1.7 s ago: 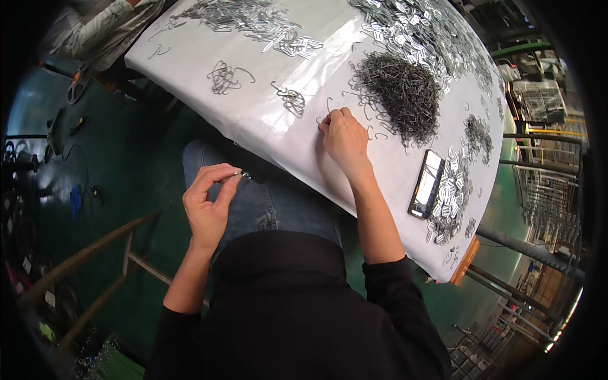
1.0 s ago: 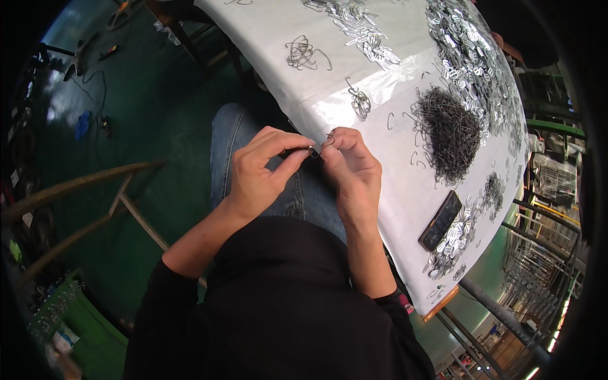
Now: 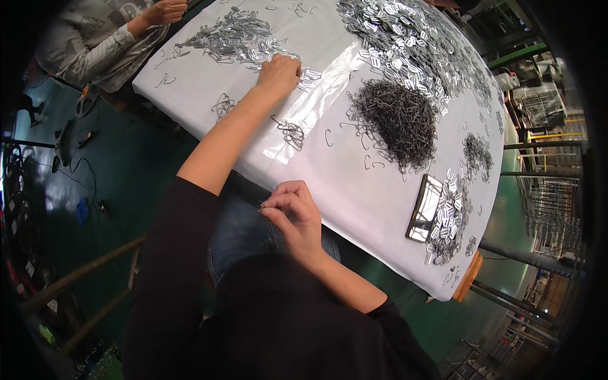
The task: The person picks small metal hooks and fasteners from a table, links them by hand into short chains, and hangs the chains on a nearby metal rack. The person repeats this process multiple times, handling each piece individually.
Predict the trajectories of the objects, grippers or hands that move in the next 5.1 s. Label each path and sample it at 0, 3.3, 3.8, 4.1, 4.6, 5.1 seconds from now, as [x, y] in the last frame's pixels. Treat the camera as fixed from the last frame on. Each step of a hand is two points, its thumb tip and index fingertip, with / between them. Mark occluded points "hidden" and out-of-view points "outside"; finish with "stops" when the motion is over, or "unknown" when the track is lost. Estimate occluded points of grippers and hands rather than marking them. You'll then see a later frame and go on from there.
chain of metal hooks and plates: [260, 209] [253, 205] [256, 198] [251, 199] [247, 198] [250, 207]
dark wire hook: hidden [348, 123] [329, 132] [275, 179] [256, 188] [251, 209]
left hand: [294, 77]/[295, 75] [249, 204]/[247, 197] [252, 201]/[251, 194] [249, 203]/[247, 195] [246, 204]/[241, 189] [269, 79]/[263, 76]
right hand: [263, 211]/[265, 208] [352, 122]/[355, 118] [330, 135]/[331, 134] [275, 191]/[275, 187] [253, 197]/[256, 192] [250, 217]/[252, 211]

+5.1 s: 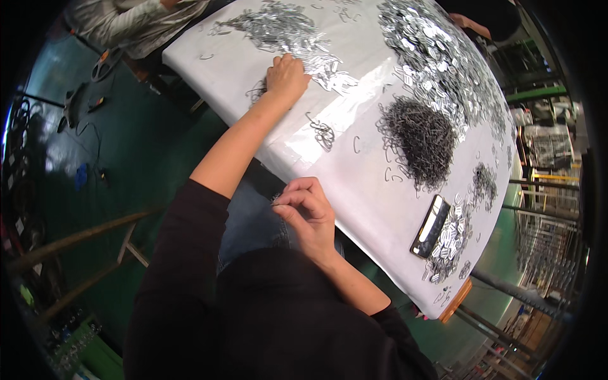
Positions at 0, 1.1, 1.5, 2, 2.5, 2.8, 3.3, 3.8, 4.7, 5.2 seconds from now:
chain of metal hooks and plates: [275, 199] [274, 207] [280, 200] [284, 195] [273, 193] [279, 199] [269, 198] [283, 199] [285, 203] [301, 208]
dark wire hook: hidden hidden hidden hidden hidden hidden [397, 149] [327, 184] [297, 206] [303, 218]
left hand: [305, 76]/[299, 71] [268, 198]/[271, 189] [268, 201]/[269, 193] [270, 198]/[270, 191] [265, 199]/[266, 192] [264, 200]/[264, 193] [266, 200]/[265, 194] [277, 204]/[278, 195] [265, 182]/[267, 166] [322, 95]/[326, 87]
right hand: [274, 209]/[277, 203] [276, 214]/[283, 206] [315, 187]/[321, 173] [394, 150]/[387, 139] [393, 148]/[394, 144] [381, 138]/[383, 138] [400, 152]/[400, 152] [333, 187]/[331, 187] [291, 209]/[294, 203] [301, 220]/[304, 215]

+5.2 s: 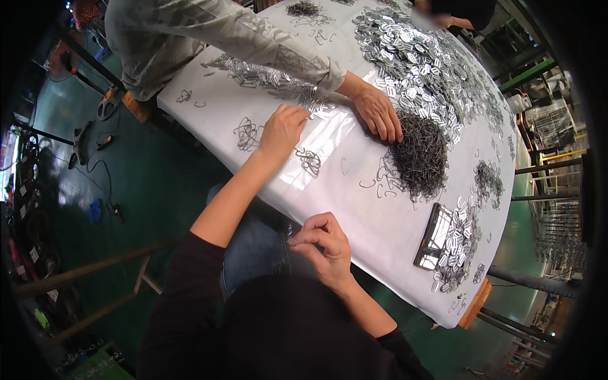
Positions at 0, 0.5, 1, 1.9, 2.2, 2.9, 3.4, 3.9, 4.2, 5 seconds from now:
chain of metal hooks and plates: [290, 235] [283, 243] [276, 247] [260, 224] [254, 222] [227, 214] [192, 200] [142, 190] [101, 195] [42, 250]
dark wire hook: [292, 244] hidden hidden [263, 211] [254, 208] hidden hidden hidden hidden hidden
flat silver slotted fastener: hidden hidden hidden [260, 172] [252, 192] [209, 203] [163, 189] [131, 173] [93, 171] hidden
dark wire hook: hidden hidden hidden hidden hidden hidden [356, 102] [217, 107] [85, 158] [34, 237]
left hand: [305, 122]/[308, 114] [309, 115]/[313, 114] [310, 112]/[311, 108] [257, 179]/[259, 172] [247, 199]/[248, 191] [207, 208]/[205, 200] [160, 194]/[159, 187] [132, 181]/[127, 174] [96, 180]/[90, 177] [45, 250]/[39, 252]
right hand: [290, 246]/[292, 241] [292, 247]/[294, 243] [284, 245]/[286, 240] [263, 219]/[266, 212] [255, 215]/[259, 208] [372, 137]/[373, 134] [357, 104]/[360, 103] [221, 108]/[226, 111] [83, 161]/[90, 161] [34, 239]/[36, 236]

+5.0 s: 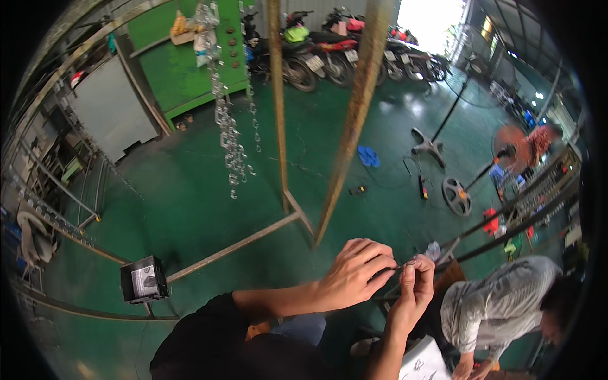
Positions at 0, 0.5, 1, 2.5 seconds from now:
chain of metal hooks and plates: [391, 270] [285, 208] [139, 151] hidden
dark wire hook: [409, 264] [317, 166] [126, 46] hidden
left hand: [389, 274]/[392, 264] [268, 220]/[267, 204] [187, 255]/[183, 246] [331, 259]/[334, 261]
right hand: [408, 268]/[408, 268] [314, 169]/[319, 168] [123, 51]/[130, 54] [344, 237]/[342, 237]

